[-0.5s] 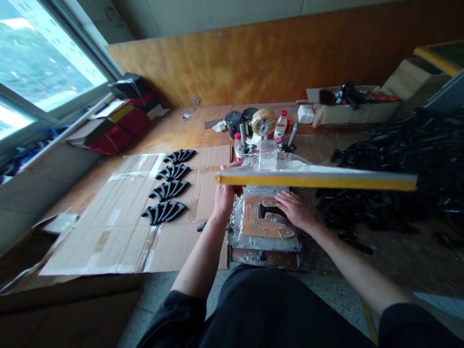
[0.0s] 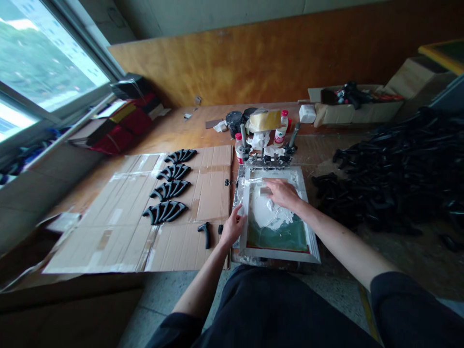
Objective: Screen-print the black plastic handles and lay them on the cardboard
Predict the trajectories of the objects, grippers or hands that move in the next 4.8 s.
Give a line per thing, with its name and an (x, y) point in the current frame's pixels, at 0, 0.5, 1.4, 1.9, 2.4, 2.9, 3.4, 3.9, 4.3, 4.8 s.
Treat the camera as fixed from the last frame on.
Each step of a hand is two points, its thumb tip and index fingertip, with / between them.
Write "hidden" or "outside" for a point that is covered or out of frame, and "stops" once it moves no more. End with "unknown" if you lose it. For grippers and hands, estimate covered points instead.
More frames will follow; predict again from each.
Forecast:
hinged aluminium printing screen: (276, 213) (276, 211) (309, 165) (309, 165) (309, 165) (283, 208) (276, 211) (277, 212) (286, 207) (304, 161)
small squeegee: (267, 189) (268, 215) (270, 149) (270, 149) (270, 149) (270, 149) (268, 205) (273, 224) (270, 147) (270, 147)
black plastic handle: hidden hidden (269, 209) (193, 232) (195, 235) (197, 238) stops
black plastic handle: hidden hidden hidden (348, 203) (282, 208) hidden hidden hidden hidden (266, 208)
left hand: (245, 216)/(242, 207) (245, 215)/(243, 209) (240, 185)/(252, 188) (204, 225)/(207, 237) unknown
right hand: (268, 194)/(266, 190) (275, 216)/(268, 218) (275, 212)/(279, 212) (339, 200)/(345, 202) (291, 210)/(284, 205) unknown

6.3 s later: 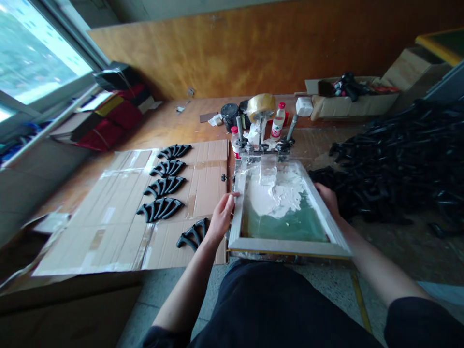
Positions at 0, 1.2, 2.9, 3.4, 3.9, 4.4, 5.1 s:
hinged aluminium printing screen: (280, 202) (275, 206) (313, 154) (283, 197) (274, 205) (274, 207) (310, 149)
small squeegee: (268, 170) (265, 179) (265, 140) (265, 140) (263, 194) (268, 218) (269, 141)
left hand: (233, 198)/(238, 194) (240, 207)/(238, 200) (211, 185)/(215, 189) (230, 189)/(241, 189) (242, 212)/(240, 202) (242, 212)/(240, 203) (220, 156)/(237, 157)

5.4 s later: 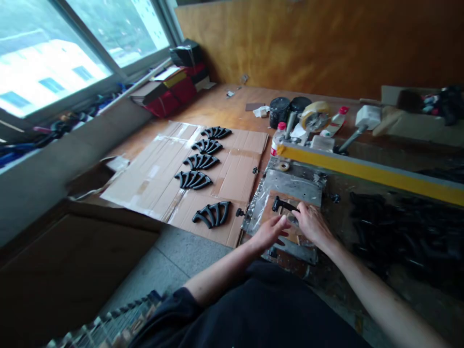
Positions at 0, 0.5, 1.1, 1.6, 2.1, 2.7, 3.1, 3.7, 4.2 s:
hinged aluminium printing screen: (359, 170) (359, 170) (359, 170) (359, 170) (359, 170) (359, 170) (365, 172) (301, 217) (299, 216)
small squeegee: (322, 145) (322, 145) (322, 145) (322, 145) (322, 145) (322, 145) (322, 145) (307, 184) (307, 216)
black plastic handle: (225, 212) (219, 208) (216, 208) (195, 203) stops
black plastic handle: (218, 213) (211, 212) (209, 206) (188, 200) stops
black plastic handle: (210, 214) (204, 215) (201, 205) (181, 197) stops
black plastic handle: (201, 218) (196, 219) (193, 205) (174, 196) stops
black plastic handle: (285, 206) (189, 228) (183, 208) (165, 199) stops
black plastic handle: hidden hidden hidden hidden (368, 247) (338, 218) (294, 213) hidden hidden
left hand: (284, 209)/(289, 217) (198, 226)/(204, 234) (205, 215)/(200, 209) (188, 211)/(185, 203) (209, 211)/(204, 202) (257, 192)/(256, 187) (276, 147)/(280, 166) (269, 208)/(266, 197) (268, 208)/(265, 199)
right hand: (291, 213)/(292, 216) (218, 221)/(222, 215) (210, 228)/(209, 224) (230, 213)/(226, 211) (368, 243)/(359, 240) (334, 220)/(330, 214) (295, 216)/(286, 210) (302, 191)/(304, 181) (299, 219)/(294, 220)

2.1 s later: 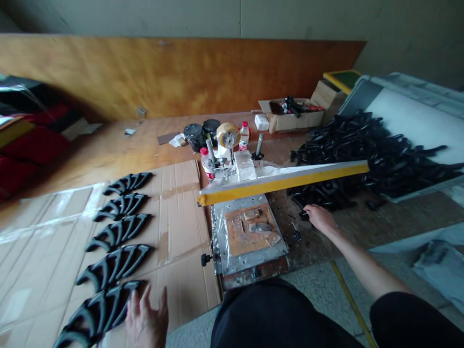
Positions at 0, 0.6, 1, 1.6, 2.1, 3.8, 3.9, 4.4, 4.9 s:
hinged aluminium printing screen: (283, 180) (283, 180) (275, 168) (260, 220) (258, 220) (272, 168) (272, 168) (274, 188) (258, 220)
small squeegee: (245, 165) (245, 165) (245, 165) (249, 196) (261, 227) (259, 171) (259, 171) (259, 171) (253, 202)
black plastic handle: (307, 214) (281, 207) (252, 224) hidden hidden (195, 244) (194, 243) (196, 246) (200, 253)
black plastic handle: hidden hidden hidden hidden hidden hidden (289, 207) (258, 227) hidden
left hand: (164, 290)/(150, 283) (211, 230)/(208, 224) (204, 185)/(218, 197) (231, 235)/(224, 225) (230, 235)/(224, 226) (204, 242)/(197, 254) (203, 236)/(196, 249) (206, 199)/(224, 197) (232, 236)/(225, 227)
right hand: (306, 210)/(301, 211) (281, 209)/(277, 206) (256, 225)/(246, 225) (249, 201)/(247, 192) (259, 226)/(257, 231) (301, 209)/(295, 209) (288, 205)/(283, 205) (265, 223)/(254, 220) (249, 204)/(247, 197)

